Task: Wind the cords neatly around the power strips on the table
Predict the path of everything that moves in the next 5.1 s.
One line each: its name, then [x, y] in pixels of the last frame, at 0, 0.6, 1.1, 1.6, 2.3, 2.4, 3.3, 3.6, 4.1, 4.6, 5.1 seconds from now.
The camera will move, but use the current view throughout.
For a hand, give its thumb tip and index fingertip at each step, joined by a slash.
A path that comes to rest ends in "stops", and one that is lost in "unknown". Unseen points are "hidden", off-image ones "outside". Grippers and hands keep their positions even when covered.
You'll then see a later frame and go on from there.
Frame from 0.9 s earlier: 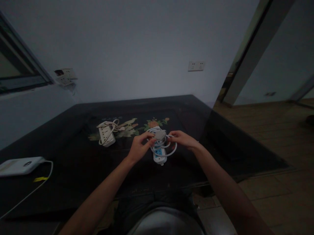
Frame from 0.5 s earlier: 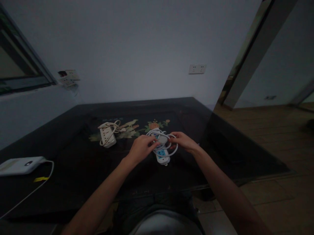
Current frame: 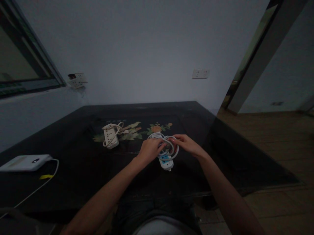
left hand: [166, 144]/[164, 145] [168, 143]/[170, 146] [172, 144]/[171, 146] [168, 142]/[169, 138] [163, 148]/[170, 141] [163, 148]/[170, 142] [151, 137]/[153, 132] [153, 139]/[155, 136] [153, 141]/[155, 139] stops
right hand: [170, 141]/[168, 142] [176, 144]/[172, 143] [175, 149]/[171, 144] [173, 148]/[172, 146] [183, 145]/[179, 145] [189, 143]/[184, 143] [194, 152]/[187, 148] [191, 156]/[185, 149] [181, 153]/[180, 150] [178, 151]/[176, 147] [177, 147]/[174, 148]

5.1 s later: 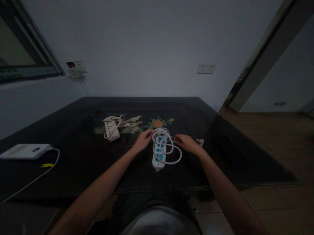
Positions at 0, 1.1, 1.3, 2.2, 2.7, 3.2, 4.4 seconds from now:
white and blue power strip with cord: [160, 149] [159, 150] [160, 150] [160, 147] [160, 146] [160, 146] [156, 138]
left hand: [155, 134]/[158, 133] [159, 138]/[161, 133] [159, 140]/[160, 131] [160, 170]/[160, 139] [156, 130]/[154, 127] [158, 127]/[161, 131] [148, 126]/[148, 117]
right hand: [178, 142]/[175, 143] [172, 144]/[170, 129] [166, 146]/[167, 125] [168, 148]/[165, 131] [192, 133]/[191, 133] [195, 143]/[195, 137] [194, 123]/[199, 114]

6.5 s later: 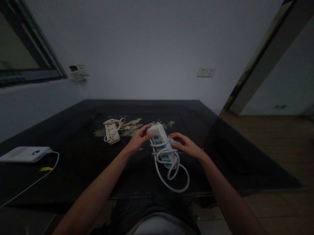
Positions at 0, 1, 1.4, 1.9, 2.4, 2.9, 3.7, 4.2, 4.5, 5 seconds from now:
white and blue power strip with cord: [163, 146] [166, 148] [167, 149] [164, 148] [164, 148] [165, 147] [171, 140] [174, 138] stops
left hand: [153, 135]/[154, 126] [157, 140]/[160, 138] [160, 139]/[164, 137] [157, 134]/[159, 132] [158, 136]/[161, 135] [157, 136]/[163, 139] [139, 126]/[138, 126] [121, 117]/[121, 118] [137, 125]/[137, 122] [140, 132]/[143, 126]
right hand: [172, 144]/[171, 141] [168, 140]/[166, 140] [167, 144]/[163, 141] [170, 139]/[165, 136] [164, 144]/[164, 138] [166, 144]/[164, 136] [173, 137]/[173, 132] [177, 135]/[177, 131] [176, 135]/[177, 132] [175, 136]/[176, 134]

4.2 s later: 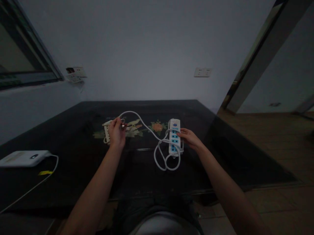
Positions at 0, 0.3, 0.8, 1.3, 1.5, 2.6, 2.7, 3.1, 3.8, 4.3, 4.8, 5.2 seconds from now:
left hand: [121, 118]/[121, 119] [137, 125]/[137, 123] [140, 133]/[143, 127] [142, 137]/[142, 127] [142, 137]/[142, 127] unknown
right hand: [176, 134]/[177, 131] [176, 135]/[177, 131] [175, 135]/[176, 133] [174, 137]/[175, 136] [174, 138]/[176, 138] [179, 128]/[178, 128] [176, 130]/[174, 131] [158, 177]/[162, 161] [157, 164]/[160, 157] [162, 149]/[159, 146] [165, 154]/[154, 154] [169, 145]/[159, 146]

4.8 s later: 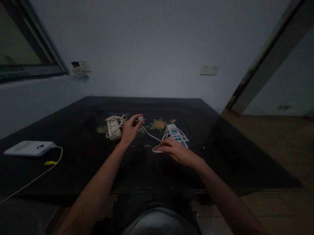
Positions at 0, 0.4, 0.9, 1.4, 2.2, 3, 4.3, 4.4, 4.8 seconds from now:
white and blue power strip with cord: [177, 138] [175, 137] [174, 135] [173, 136] [175, 135] [175, 136] [173, 142] stops
left hand: [143, 121]/[143, 115] [146, 123]/[146, 118] [149, 126]/[151, 127] [151, 126]/[153, 128] [168, 145]/[170, 141] [171, 144]/[170, 145] [138, 141]/[136, 143] [138, 142]/[136, 143] [143, 152]/[143, 145]
right hand: [166, 151]/[155, 151] [170, 143]/[160, 143] [181, 133]/[178, 129] [182, 129]/[182, 128] [169, 140]/[165, 132] [170, 140]/[164, 130] [307, 106]/outside [300, 110]/[310, 108] [250, 116]/[255, 116]

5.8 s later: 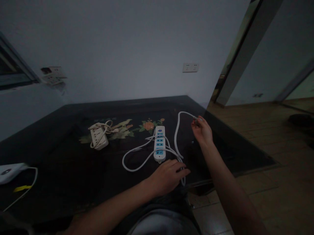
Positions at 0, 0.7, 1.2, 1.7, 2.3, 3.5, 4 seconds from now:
left hand: [179, 176]/[190, 172] [174, 168]/[175, 154] [176, 169]/[171, 158] [137, 129]/[138, 122] [167, 131]/[167, 121] [166, 143]/[166, 143] [165, 149]/[164, 151]
right hand: [197, 119]/[200, 117] [194, 119]/[193, 117] [188, 121]/[187, 118] [183, 123]/[182, 118] [171, 123]/[172, 116] [174, 153]/[176, 159] [174, 152]/[174, 155]

